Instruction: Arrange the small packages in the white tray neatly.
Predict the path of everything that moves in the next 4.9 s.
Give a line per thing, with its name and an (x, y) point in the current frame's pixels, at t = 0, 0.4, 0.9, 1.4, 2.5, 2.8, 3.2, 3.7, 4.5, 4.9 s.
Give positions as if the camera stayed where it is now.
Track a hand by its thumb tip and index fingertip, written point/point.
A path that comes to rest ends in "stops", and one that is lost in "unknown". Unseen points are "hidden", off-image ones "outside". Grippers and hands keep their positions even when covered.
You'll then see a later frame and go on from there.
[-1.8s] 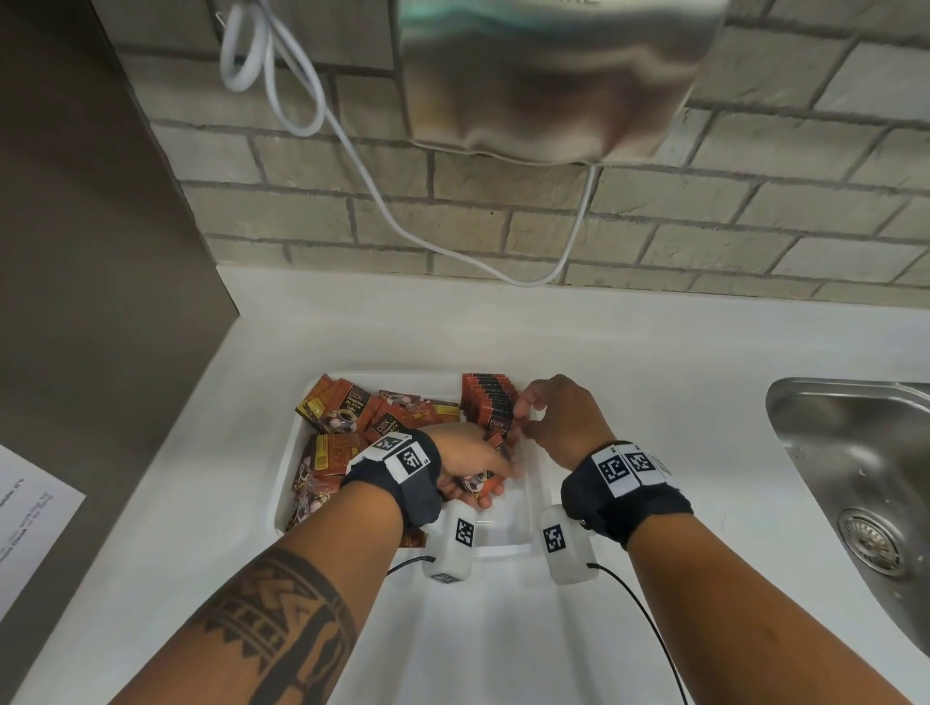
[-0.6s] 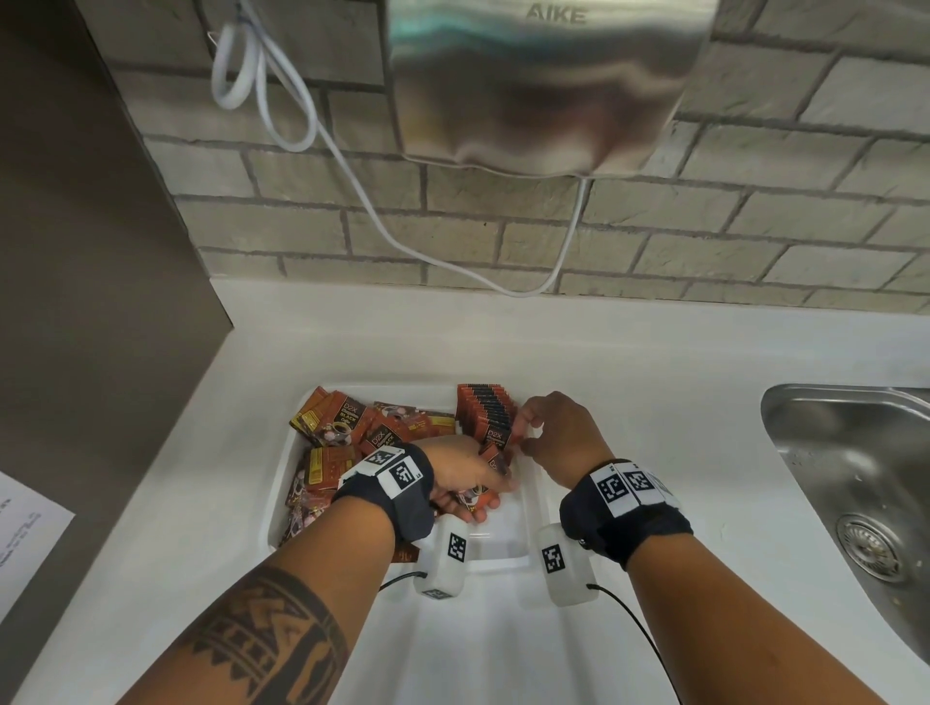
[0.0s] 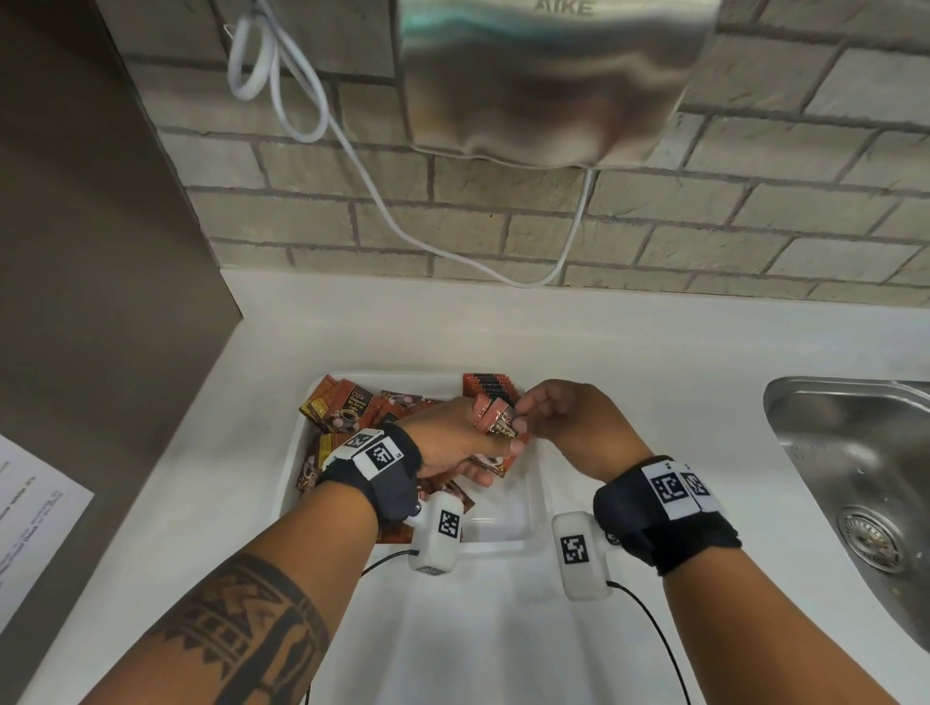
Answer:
small stack of orange coffee sachets: (494, 440) (484, 420) (460, 489) (479, 483) (488, 454) (493, 427) (493, 433) (490, 423) (489, 461) (501, 465)
orange coffee sachet: hidden hidden hidden hidden hidden (500, 413) (498, 421) (500, 413) (508, 435) (506, 433)
left hand: (523, 447)/(529, 431) (513, 440)/(516, 422) (509, 486)/(491, 491) (518, 473)/(508, 481) (509, 465)/(513, 465) (519, 440)/(526, 426) (521, 452)/(521, 434) (525, 445)/(522, 418) (501, 500)/(470, 489) (515, 495)/(498, 491)
right hand: (520, 426)/(517, 415) (512, 398)/(520, 393) (518, 419)/(518, 421) (520, 426)/(516, 419) (508, 417)/(517, 411) (521, 417)/(519, 407) (507, 417)/(512, 407) (518, 397)/(517, 394) (526, 421)/(511, 427) (520, 419)/(503, 427)

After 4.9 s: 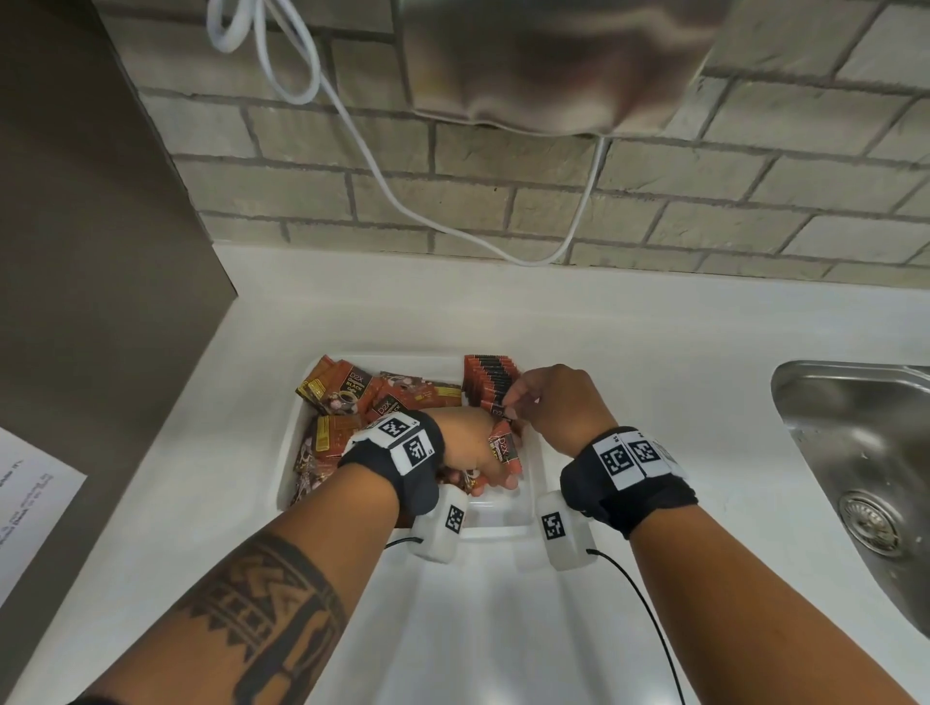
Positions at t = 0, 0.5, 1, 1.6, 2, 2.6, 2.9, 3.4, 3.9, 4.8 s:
small stack of orange coffee sachets: (503, 449) (504, 448) (503, 449) (492, 421) (494, 418) (476, 463) (467, 484) (470, 477) (469, 477) hidden
orange coffee sachet: hidden hidden hidden (496, 409) (506, 414) (510, 418) (507, 435) (508, 429) (507, 432) hidden
left hand: (517, 480)/(499, 476) (518, 479)/(505, 476) (522, 485)/(500, 485) (523, 435)/(525, 427) (515, 457)/(527, 430) (481, 451)/(451, 461) (517, 467)/(491, 481) (522, 465)/(496, 474) (519, 466)/(496, 473) (520, 445)/(505, 422)
right hand: (523, 403)/(505, 411) (527, 415)/(517, 401) (532, 415)/(520, 406) (518, 407)/(516, 402) (521, 394)/(523, 394) (534, 401)/(532, 406) (524, 416)/(518, 421) (522, 419)/(521, 412) (520, 424)/(526, 412) (521, 389)/(517, 395)

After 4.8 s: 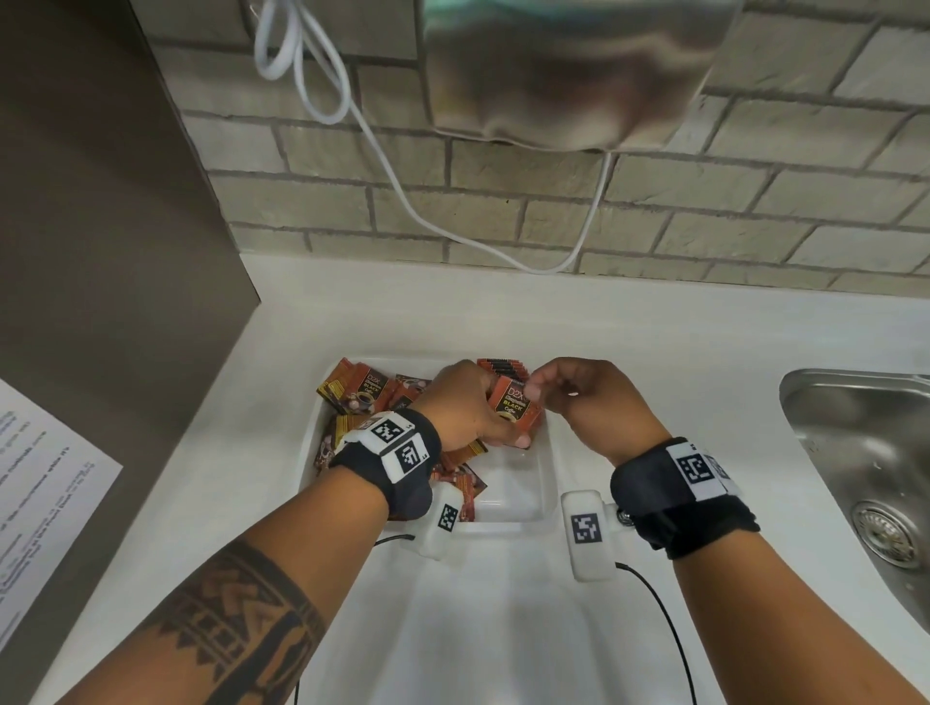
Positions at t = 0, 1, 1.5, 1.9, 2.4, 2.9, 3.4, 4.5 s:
orange coffee sachet: (514, 406) (522, 430) (521, 430) (516, 431) (516, 431) (516, 431) (516, 431) hidden
left hand: (531, 443)/(517, 421) (531, 473)/(512, 461) (532, 474)/(508, 468) (493, 449)/(483, 454) (429, 466)/(456, 455) (406, 472)/(431, 466) (402, 474)/(425, 468) (371, 479)/(398, 462)
right hand: (532, 389)/(528, 394) (534, 423)/(529, 420) (534, 432)/(535, 421) (544, 420)/(547, 418) (455, 477)/(474, 471) (424, 493)/(456, 476) (422, 496)/(442, 471) (430, 483)/(443, 459)

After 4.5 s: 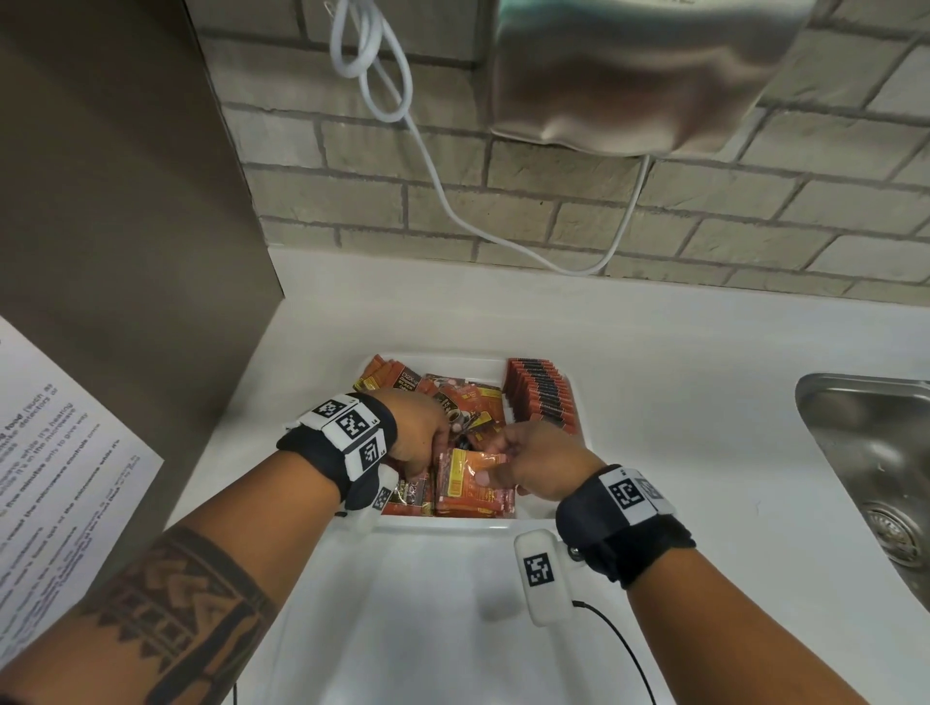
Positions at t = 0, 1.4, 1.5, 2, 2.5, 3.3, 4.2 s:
bunch of orange and yellow sachets: (474, 481) (528, 395) (531, 370) (505, 343) (483, 355) (467, 339) (473, 328)
few orange and black sachets: hidden hidden hidden hidden (537, 347) (547, 324) (552, 342)
left hand: (412, 475)/(435, 459) (488, 372)/(491, 389) (490, 322)/(509, 357) (520, 349)/(533, 332) (496, 330)/(510, 328) (506, 345)/(508, 325) (506, 317)/(505, 316)
right hand: (472, 480)/(481, 457) (550, 393)/(550, 390) (555, 369)/(548, 371) (527, 357)/(539, 356) (553, 368)/(544, 347) (516, 323)/(526, 312) (533, 342)/(541, 326)

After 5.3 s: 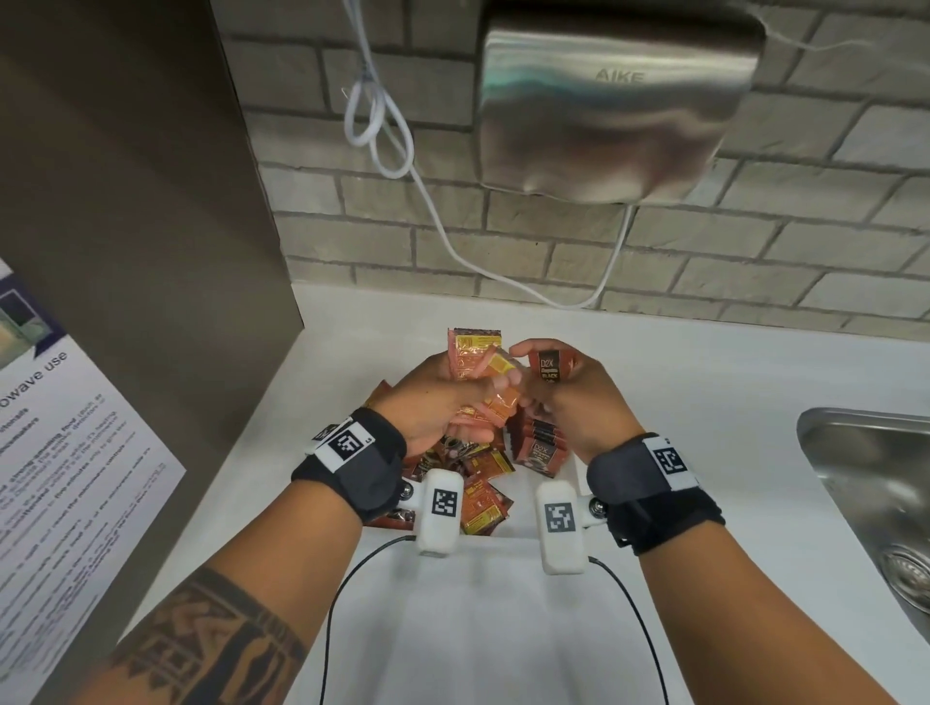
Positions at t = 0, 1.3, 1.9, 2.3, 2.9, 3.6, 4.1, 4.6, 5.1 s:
bunch of orange and yellow sachets: (478, 374) (474, 382) (476, 370) (512, 379) (504, 374) (536, 421) (537, 423) (534, 428) (533, 417)
few orange and black sachets: (552, 368) (528, 357) (557, 370) (553, 370) (562, 390) hidden hidden hidden hidden
left hand: (508, 371)/(517, 369) (485, 326)/(507, 352) (482, 345)/(502, 341) (516, 417)/(511, 342) (485, 356)/(498, 344) (503, 397)/(559, 372) (529, 463)/(564, 364) (543, 453)/(577, 365) (529, 451)/(557, 365)
right hand: (511, 371)/(515, 356) (525, 364)/(525, 353) (532, 372)/(527, 345) (511, 382)/(521, 342) (544, 354)/(525, 361) (510, 404)/(492, 403) (517, 410)/(499, 406) (509, 405)/(499, 399) (511, 413)/(500, 411)

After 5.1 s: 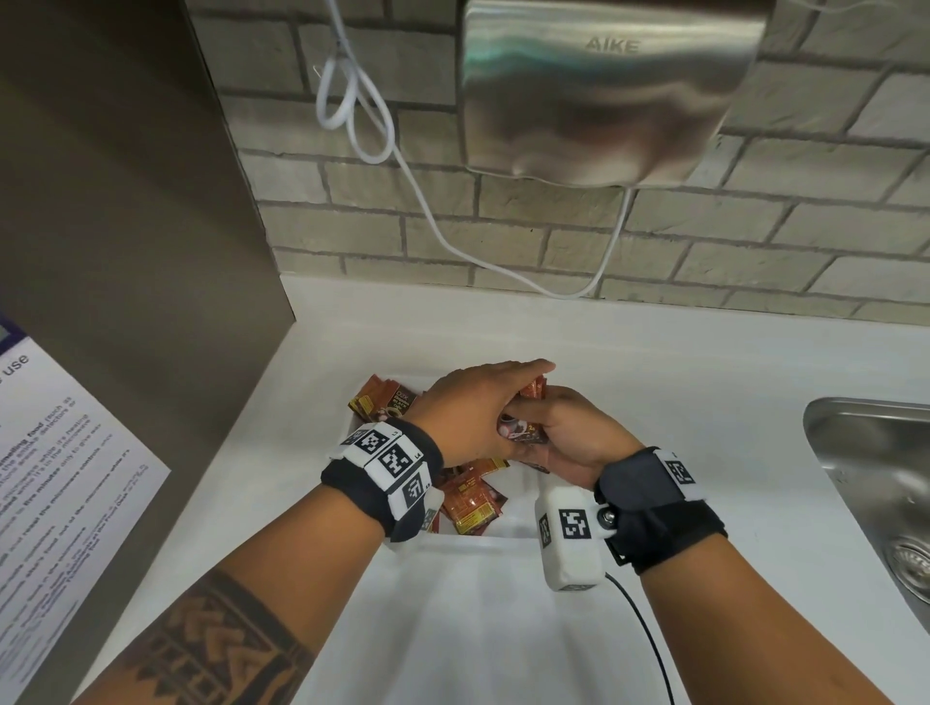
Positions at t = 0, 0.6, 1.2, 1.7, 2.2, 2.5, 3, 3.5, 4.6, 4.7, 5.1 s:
bunch of orange and yellow sachets: (525, 414) (506, 403) (511, 401) (515, 398) (473, 418) hidden hidden hidden (525, 455) (528, 452) (527, 441)
orange coffee sachet: hidden hidden hidden (531, 392) (541, 442) (543, 457) (544, 452) (544, 455) hidden hidden hidden
left hand: (521, 449)/(550, 359) (529, 389)/(523, 345) (535, 382)/(543, 370) (552, 427)/(548, 391) (504, 445)/(483, 432) (534, 492)/(520, 486) (548, 497)/(514, 501) (548, 501)/(525, 497) (553, 474)/(551, 466) (555, 465)/(557, 451) (552, 470)/(557, 439)
right hand: (501, 410)/(490, 408) (516, 398)/(505, 392) (531, 397)/(541, 374) (552, 379)/(550, 373) (567, 426)/(561, 431) (554, 444)/(553, 445) (553, 440)/(553, 438) (552, 449)/(555, 439) (549, 447)/(555, 438) (551, 439)/(555, 430) (560, 420)/(561, 413)

